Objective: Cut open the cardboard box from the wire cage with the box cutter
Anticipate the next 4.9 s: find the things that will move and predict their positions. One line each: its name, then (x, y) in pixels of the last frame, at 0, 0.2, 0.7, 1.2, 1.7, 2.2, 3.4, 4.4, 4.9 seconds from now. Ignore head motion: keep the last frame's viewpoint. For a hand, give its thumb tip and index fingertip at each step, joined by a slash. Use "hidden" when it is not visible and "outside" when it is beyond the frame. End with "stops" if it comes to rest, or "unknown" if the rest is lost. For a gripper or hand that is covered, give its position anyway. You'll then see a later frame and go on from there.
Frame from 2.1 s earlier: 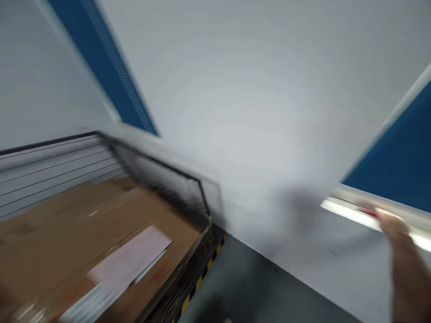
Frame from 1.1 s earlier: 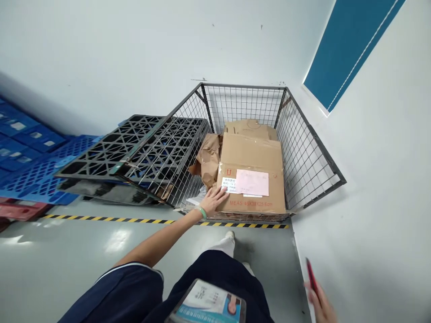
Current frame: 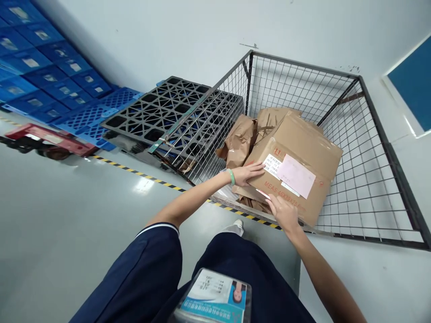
cardboard box with pink label: (294, 172) (298, 168) (315, 165) (322, 160) (319, 157) (309, 153) (297, 152) (285, 157) (282, 156)
red box cutter: (267, 197) (274, 192) (290, 191) (307, 197) (324, 210) (309, 186) (289, 172) (275, 181) (274, 180)
left hand: (250, 186)/(264, 172) (258, 180)/(272, 167) (271, 176)/(286, 164) (277, 168)/(290, 157) (275, 163)/(287, 154) (263, 166)/(269, 156) (274, 187)/(277, 181) (264, 192)/(264, 186) unknown
right hand: (269, 203)/(270, 198) (276, 197)/(278, 192) (293, 198)/(295, 191) (309, 203)/(311, 196) (330, 218)/(330, 214) (311, 192)/(311, 192) (291, 177)/(292, 177) (278, 184)/(279, 183) (277, 184)/(277, 182)

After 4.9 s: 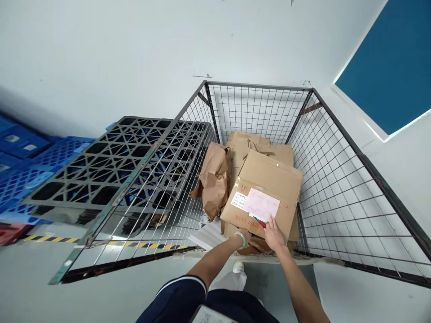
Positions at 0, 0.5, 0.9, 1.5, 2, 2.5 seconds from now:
cardboard box with pink label: (263, 197) (276, 190) (304, 286) outside outside outside
red box cutter: (263, 223) (319, 234) (338, 283) (321, 315) outside outside
right hand: (267, 229)/(267, 225) (316, 241)/(310, 238) (346, 307)/(332, 284) outside/(324, 322) outside outside

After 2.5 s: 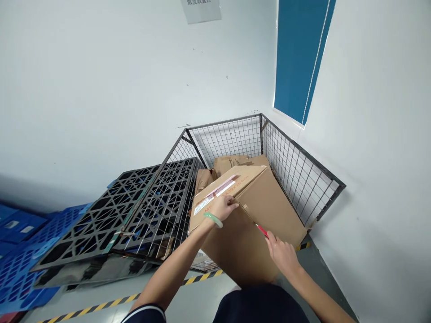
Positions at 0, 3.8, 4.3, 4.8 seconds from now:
cardboard box with pink label: (246, 218) hidden (210, 207) (204, 221)
red box cutter: (263, 231) hidden hidden (193, 256)

